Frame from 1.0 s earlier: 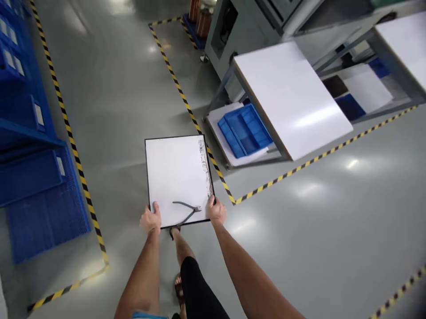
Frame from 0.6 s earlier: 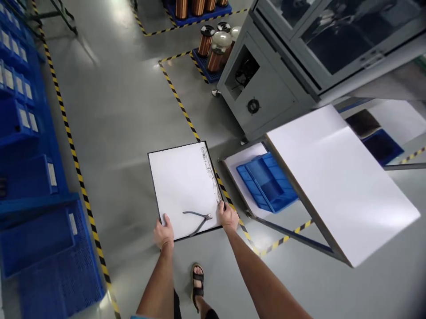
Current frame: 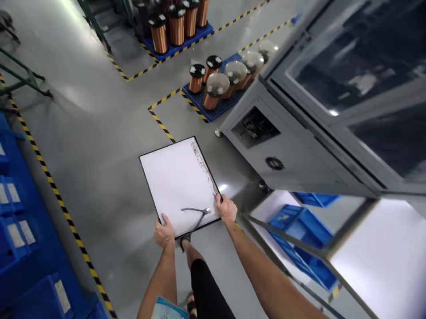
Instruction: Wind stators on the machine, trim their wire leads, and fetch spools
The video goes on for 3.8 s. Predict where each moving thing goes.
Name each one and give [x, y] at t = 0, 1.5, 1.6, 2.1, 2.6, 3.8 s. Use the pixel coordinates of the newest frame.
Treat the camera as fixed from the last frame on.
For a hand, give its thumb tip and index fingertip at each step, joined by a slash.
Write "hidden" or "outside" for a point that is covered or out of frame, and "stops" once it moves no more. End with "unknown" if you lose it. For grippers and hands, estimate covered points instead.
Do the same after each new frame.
white tray with black rim: [180, 187] [161, 37] [164, 33] [189, 9] outside outside
dark-handled wire cutters: [199, 215] [151, 48] [153, 43] [177, 15] outside outside
left hand: [162, 214]/[160, 218] [135, 36]/[132, 43] [140, 29]/[136, 37] outside/[164, 5] outside outside
right hand: [217, 194]/[218, 199] [169, 46]/[170, 59] [170, 41]/[172, 55] [193, 19]/[191, 33] outside/[227, 9] outside

